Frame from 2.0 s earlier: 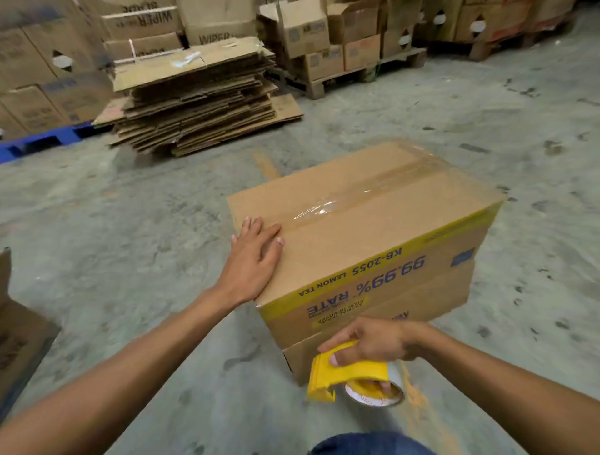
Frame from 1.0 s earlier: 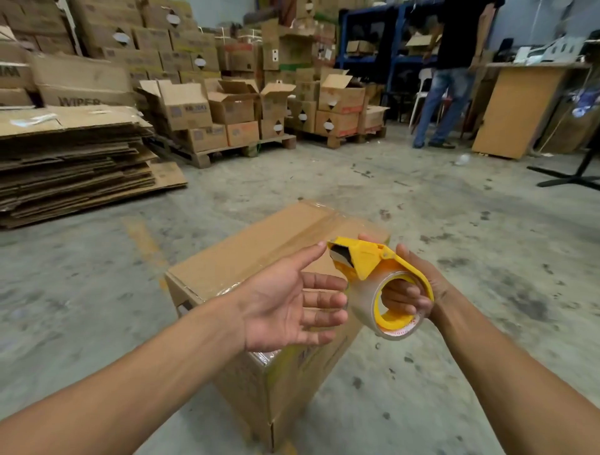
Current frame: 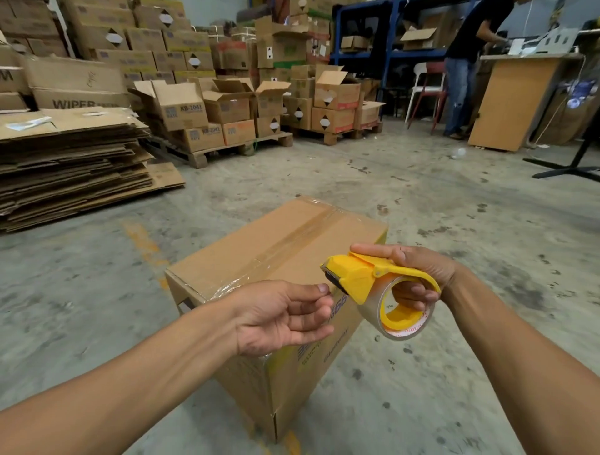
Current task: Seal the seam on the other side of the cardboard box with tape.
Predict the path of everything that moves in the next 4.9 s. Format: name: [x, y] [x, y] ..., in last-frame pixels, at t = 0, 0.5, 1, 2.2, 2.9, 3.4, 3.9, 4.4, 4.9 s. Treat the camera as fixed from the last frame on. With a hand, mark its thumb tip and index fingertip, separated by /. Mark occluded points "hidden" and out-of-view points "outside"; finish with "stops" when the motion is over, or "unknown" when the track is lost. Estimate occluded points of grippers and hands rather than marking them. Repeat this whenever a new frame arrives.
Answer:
yellow tape cutter with clear tape: [382, 291] [414, 277] [345, 323] [199, 287] [210, 307] [194, 298] [169, 277] [198, 310] [204, 318]
left hand: [333, 299]/[333, 299] [267, 273]/[267, 277] [266, 267]/[264, 271] [181, 261]/[181, 268] [172, 253]/[179, 250] [165, 267]/[185, 265] [165, 276]/[184, 251] [154, 278]/[178, 249] [189, 306]/[210, 262]
right hand: [386, 253]/[347, 250] [409, 252]/[374, 243] [323, 294]/[320, 275] [206, 271]/[215, 255] [212, 289]/[223, 275] [199, 283]/[210, 269] [183, 262]/[191, 248] [211, 287]/[210, 274] [217, 290]/[216, 273]

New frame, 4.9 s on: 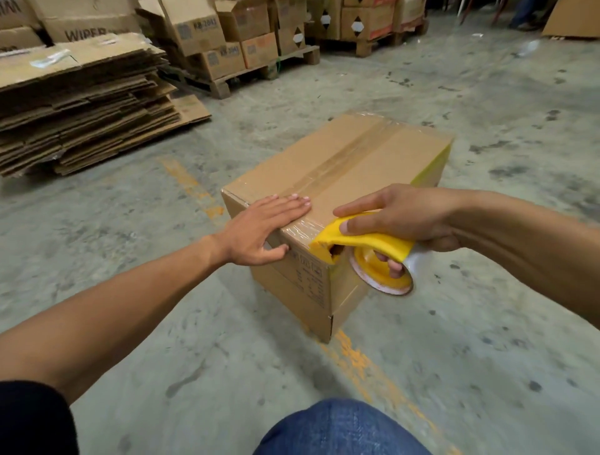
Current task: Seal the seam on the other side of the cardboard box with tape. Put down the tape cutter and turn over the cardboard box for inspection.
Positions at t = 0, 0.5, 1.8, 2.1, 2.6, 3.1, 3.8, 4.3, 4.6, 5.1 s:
cardboard box with yellow stripe: [337, 214] [337, 214] [337, 214] [375, 238] [405, 331] [401, 330] [331, 269] [357, 265] [331, 245] [274, 227]
yellow tape cutter with clear tape: [366, 251] [457, 290] [403, 397] [402, 429] outside stops
left hand: [288, 246]/[306, 203] [296, 238]/[317, 197] [387, 281]/[396, 249] [379, 291]/[392, 263] [293, 327]/[305, 300] [309, 279]/[292, 252] [229, 224]/[226, 217] [268, 232]/[252, 220] [234, 221]/[226, 234] [158, 242]/[161, 244]
right hand: [340, 228]/[330, 212] [415, 254]/[390, 237] [423, 421]/[365, 385] [391, 440]/[374, 419] [449, 284]/[438, 272] [485, 271]/[503, 264] [404, 196]/[424, 187] [445, 240]/[492, 211] [414, 212]/[437, 192] [359, 178]/[355, 194]

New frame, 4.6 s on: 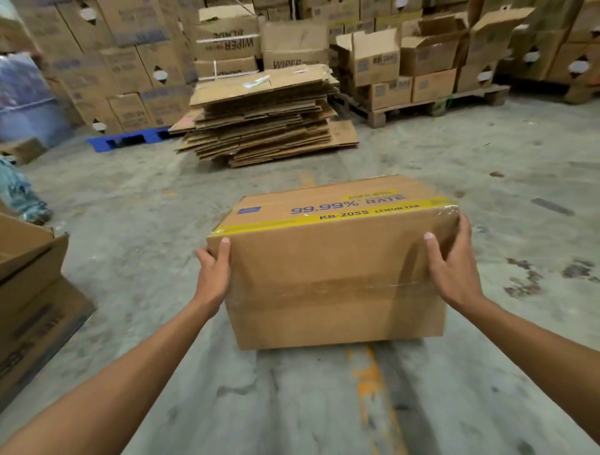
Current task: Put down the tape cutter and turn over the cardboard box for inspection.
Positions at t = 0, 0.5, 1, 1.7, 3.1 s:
cardboard box with yellow stripe: [334, 263] [275, 241] [289, 261] [270, 266] [245, 248]
left hand: [226, 237]/[220, 250] [142, 262]/[147, 263] [176, 265]/[142, 258] [157, 286]/[131, 265] [182, 330]/[153, 312]
right hand: [428, 232]/[455, 209] [366, 191]/[362, 207] [359, 204]/[365, 189] [340, 223]/[346, 195] [323, 257]/[335, 228]

